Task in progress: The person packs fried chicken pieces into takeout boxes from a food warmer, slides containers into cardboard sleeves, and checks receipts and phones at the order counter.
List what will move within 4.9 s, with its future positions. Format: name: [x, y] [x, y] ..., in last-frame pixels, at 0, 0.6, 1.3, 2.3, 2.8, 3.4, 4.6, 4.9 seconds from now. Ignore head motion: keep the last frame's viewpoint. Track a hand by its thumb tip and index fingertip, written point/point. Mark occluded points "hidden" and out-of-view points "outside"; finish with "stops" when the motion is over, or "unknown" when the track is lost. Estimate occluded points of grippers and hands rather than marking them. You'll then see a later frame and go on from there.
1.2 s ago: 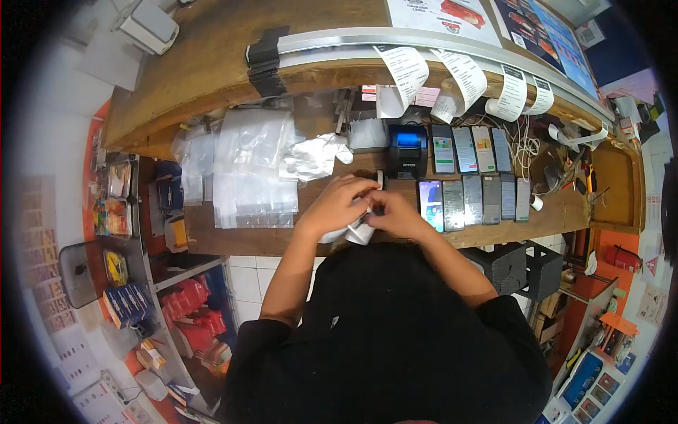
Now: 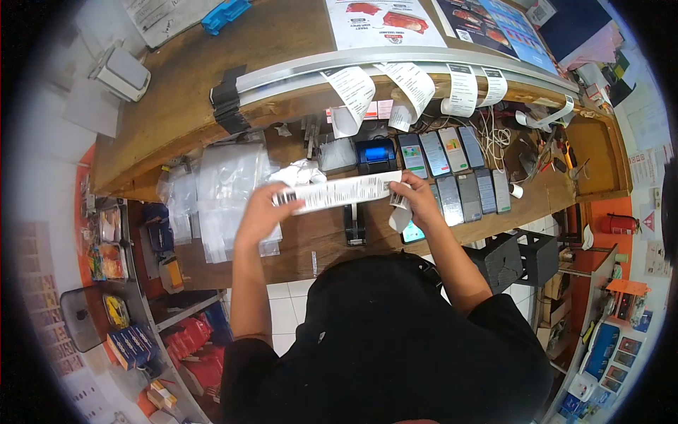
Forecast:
long white printed receipt: [339, 192] [305, 149] [304, 104] [291, 103] stops
short white receipt slip: [399, 211] [343, 224] [377, 235] [414, 151] [415, 166] [406, 193] [419, 261] [427, 273]
curled white order receipt: [412, 88] [412, 88] [412, 88] [416, 93] [403, 108] [386, 129] [386, 86] [375, 83]
left hand: [301, 204]/[297, 198] [293, 95]/[293, 78] [313, 99]/[298, 77] [424, 106]/[421, 70] [423, 95]/[415, 71] [427, 94]/[418, 72] [425, 100]/[412, 77] [414, 101]/[400, 78]
right hand: [391, 188]/[390, 186] [322, 208]/[319, 203] [362, 210]/[358, 199] [432, 107]/[438, 100] [417, 129]/[421, 128] [405, 156]/[412, 142] [420, 230]/[424, 218] [434, 241]/[438, 230]

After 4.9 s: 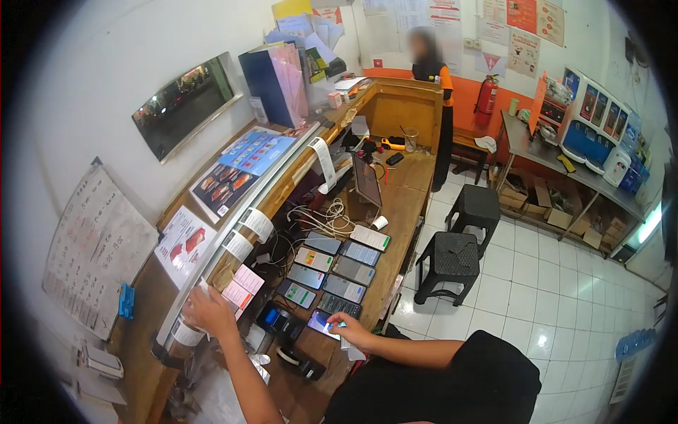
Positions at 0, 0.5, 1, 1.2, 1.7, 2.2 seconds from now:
short white receipt slip: [353, 349] [395, 332] [503, 296] [533, 293] [574, 290] [588, 278]
left hand: [211, 291]/[198, 287] [372, 325]/[372, 326] [501, 291]/[499, 289] [536, 280]/[535, 276] [581, 284]/[582, 283] [595, 273]/[594, 276]
right hand: [329, 330]/[327, 321] [392, 323]/[390, 309] [509, 300]/[511, 287] [535, 307]/[534, 299] [566, 331]/[564, 330] [541, 375]/[534, 376]

